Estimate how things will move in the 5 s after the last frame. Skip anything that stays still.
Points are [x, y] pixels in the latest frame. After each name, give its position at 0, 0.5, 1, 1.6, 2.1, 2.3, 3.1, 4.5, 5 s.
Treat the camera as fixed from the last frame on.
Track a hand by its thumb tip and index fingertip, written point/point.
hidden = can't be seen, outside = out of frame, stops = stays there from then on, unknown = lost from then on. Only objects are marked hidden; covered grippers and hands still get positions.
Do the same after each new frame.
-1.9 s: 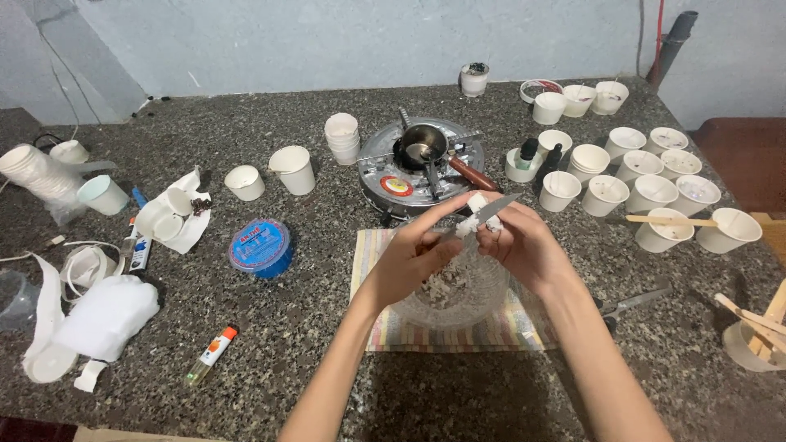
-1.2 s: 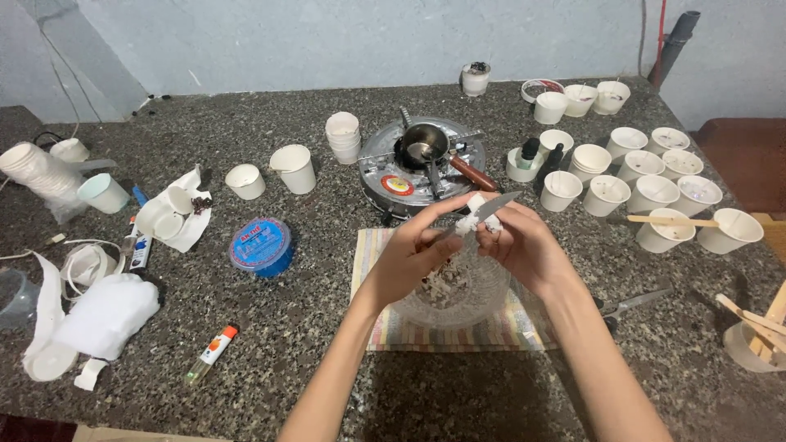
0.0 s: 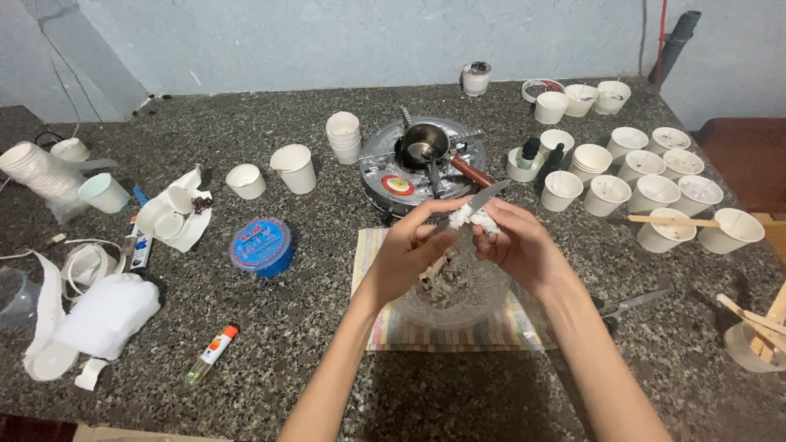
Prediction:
left hand: [455, 230]/[467, 207] [464, 237]/[472, 199] [460, 233]/[468, 199] [462, 238]/[470, 199] [463, 240]/[469, 199] [460, 236]/[470, 201] [466, 243]/[474, 196] [458, 232]/[466, 203] [465, 243]/[472, 198]

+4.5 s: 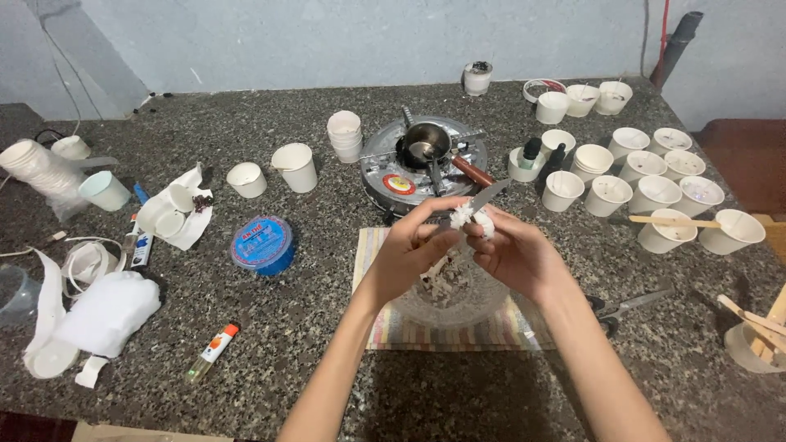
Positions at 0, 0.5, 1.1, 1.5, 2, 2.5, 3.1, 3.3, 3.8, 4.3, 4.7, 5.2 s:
left hand: [460, 232]/[468, 203] [467, 243]/[474, 197] [461, 236]/[471, 202] [458, 231]/[469, 203] [468, 248]/[474, 198] [468, 244]/[474, 197] [466, 241]/[471, 201] [466, 243]/[471, 201] [464, 240]/[472, 201] [464, 236]/[470, 204] [461, 233]/[469, 205] [456, 228]/[466, 198]
right hand: [488, 211]/[464, 204] [493, 210]/[486, 216] [489, 210]/[471, 207] [488, 211]/[463, 203] [494, 212]/[484, 214] [491, 215]/[484, 217] [489, 211]/[485, 219] [491, 210]/[486, 216] [489, 211]/[475, 209] [489, 209]/[473, 209] [487, 210]/[463, 206] [487, 210]/[468, 201]

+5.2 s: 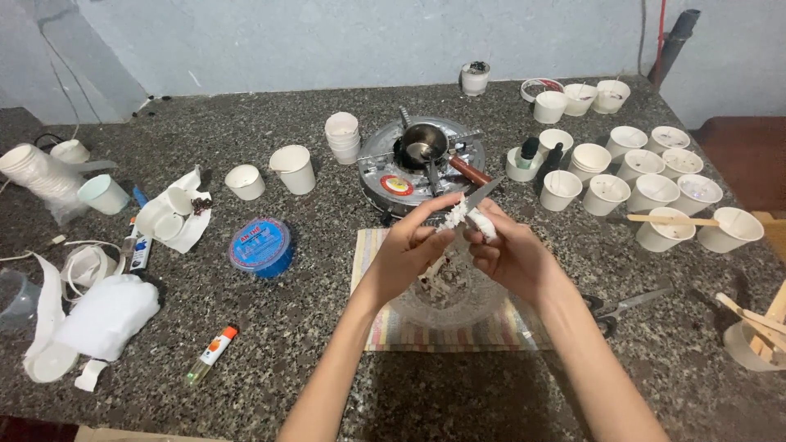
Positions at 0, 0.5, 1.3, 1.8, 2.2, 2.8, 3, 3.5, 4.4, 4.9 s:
small knife with yellow handle: [456, 216] [453, 218] [431, 255] [457, 230] stops
left hand: [452, 229]/[462, 198] [448, 233]/[446, 219] [446, 249]/[448, 235] [456, 249]/[465, 214] [456, 249]/[469, 210] [452, 237]/[464, 207] stops
right hand: [484, 210]/[465, 201] [474, 212]/[463, 210] [469, 231]/[472, 235] [479, 222]/[477, 234] [492, 213]/[481, 230] [483, 205]/[478, 200] [476, 211]/[482, 199] [479, 212]/[484, 194] stops

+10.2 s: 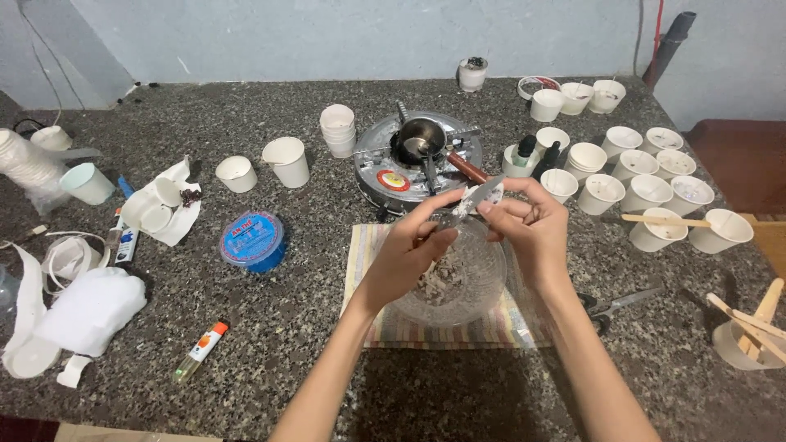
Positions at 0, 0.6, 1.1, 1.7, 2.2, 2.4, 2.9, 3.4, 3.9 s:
white wax piece: [485, 198] [481, 201] [484, 200] [479, 214] [479, 218] [477, 215] stops
left hand: [455, 230]/[464, 192] [451, 222]/[461, 197] [459, 234]/[464, 194] [449, 229]/[456, 202] [450, 228]/[452, 214] [447, 228]/[442, 217] [451, 230]/[449, 217] [463, 243]/[465, 194] [459, 240]/[462, 194]
right hand: [479, 206]/[491, 182] [471, 210]/[486, 186] [474, 215]/[490, 194] [467, 224]/[479, 204] [484, 207]/[473, 202] [481, 211]/[476, 195] [482, 216]/[473, 197] [489, 206]/[475, 193] [490, 208]/[474, 200]

